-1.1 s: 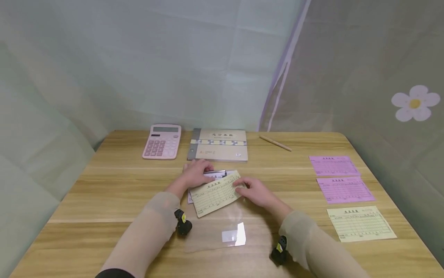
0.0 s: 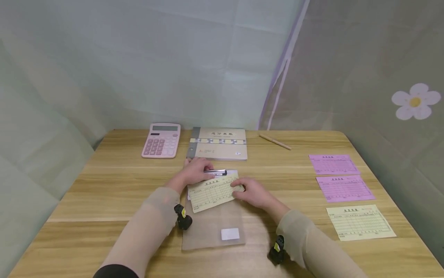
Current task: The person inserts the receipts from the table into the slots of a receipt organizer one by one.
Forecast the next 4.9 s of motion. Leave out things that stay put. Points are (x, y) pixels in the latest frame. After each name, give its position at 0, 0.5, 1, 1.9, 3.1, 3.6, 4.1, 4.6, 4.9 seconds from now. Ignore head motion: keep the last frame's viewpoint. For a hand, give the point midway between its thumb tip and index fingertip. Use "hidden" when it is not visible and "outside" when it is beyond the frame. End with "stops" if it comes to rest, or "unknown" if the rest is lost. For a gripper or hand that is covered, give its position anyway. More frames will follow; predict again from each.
right hand: (224, 190) (222, 190) (221, 188) (220, 188) (267, 178) (301, 173) (323, 176) (332, 173) (325, 173)

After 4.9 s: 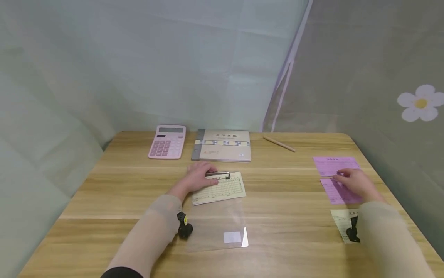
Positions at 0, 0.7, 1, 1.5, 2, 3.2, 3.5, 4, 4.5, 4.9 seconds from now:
purple receipt: (337, 165) (299, 172) (288, 177) (288, 178) (288, 178) (288, 178) (287, 175) (279, 174) (267, 169) (247, 180)
right hand: (329, 175) (293, 183) (286, 186) (297, 172) (296, 171) (294, 169) (294, 167) (283, 171) (271, 161) (256, 173)

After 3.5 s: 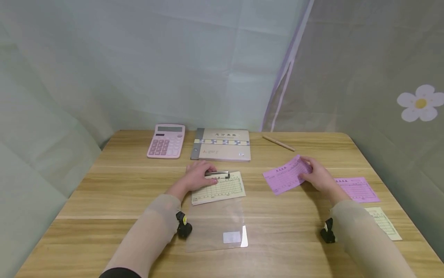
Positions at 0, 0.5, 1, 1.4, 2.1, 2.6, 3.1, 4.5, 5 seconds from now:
purple receipt: (287, 175) (279, 174) (267, 169) (247, 180) (226, 195) (219, 196) stops
right hand: (294, 167) (283, 170) (271, 161) (256, 173) (236, 191) (229, 192) (227, 191) stops

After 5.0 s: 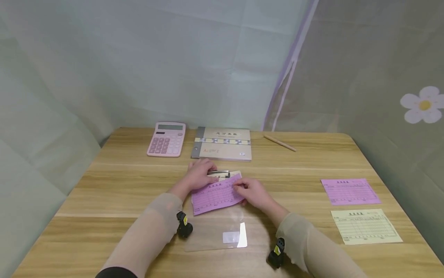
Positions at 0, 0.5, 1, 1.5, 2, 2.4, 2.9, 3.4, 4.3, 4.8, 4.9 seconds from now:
right hand: (225, 189) (225, 188) (224, 189) (223, 188) (226, 183) (227, 184) (229, 186) (251, 180) (341, 178) (359, 188) (359, 188)

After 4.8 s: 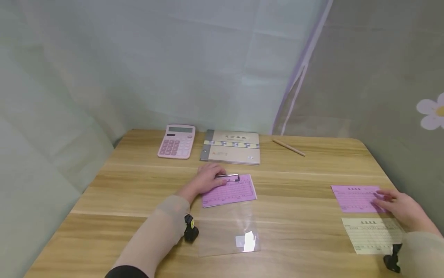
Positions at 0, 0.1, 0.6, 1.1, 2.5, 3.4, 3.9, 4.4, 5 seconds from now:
purple receipt: (360, 199) (360, 199) (359, 199) (359, 199) (356, 193) (320, 178) (290, 175) (255, 197) (235, 205)
right hand: (371, 195) (371, 195) (373, 197) (371, 198) (370, 188) (330, 168) (300, 164) (263, 182) (245, 197)

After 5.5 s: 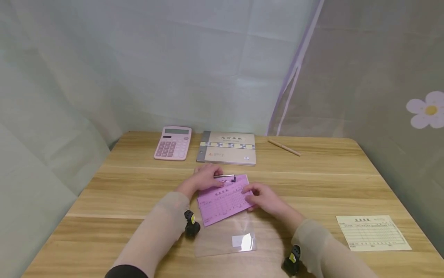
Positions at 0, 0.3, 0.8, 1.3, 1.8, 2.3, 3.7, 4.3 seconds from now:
purple receipt: (225, 204) (223, 205) (222, 203) (222, 202) (223, 202) (223, 201) (224, 197) (224, 194)

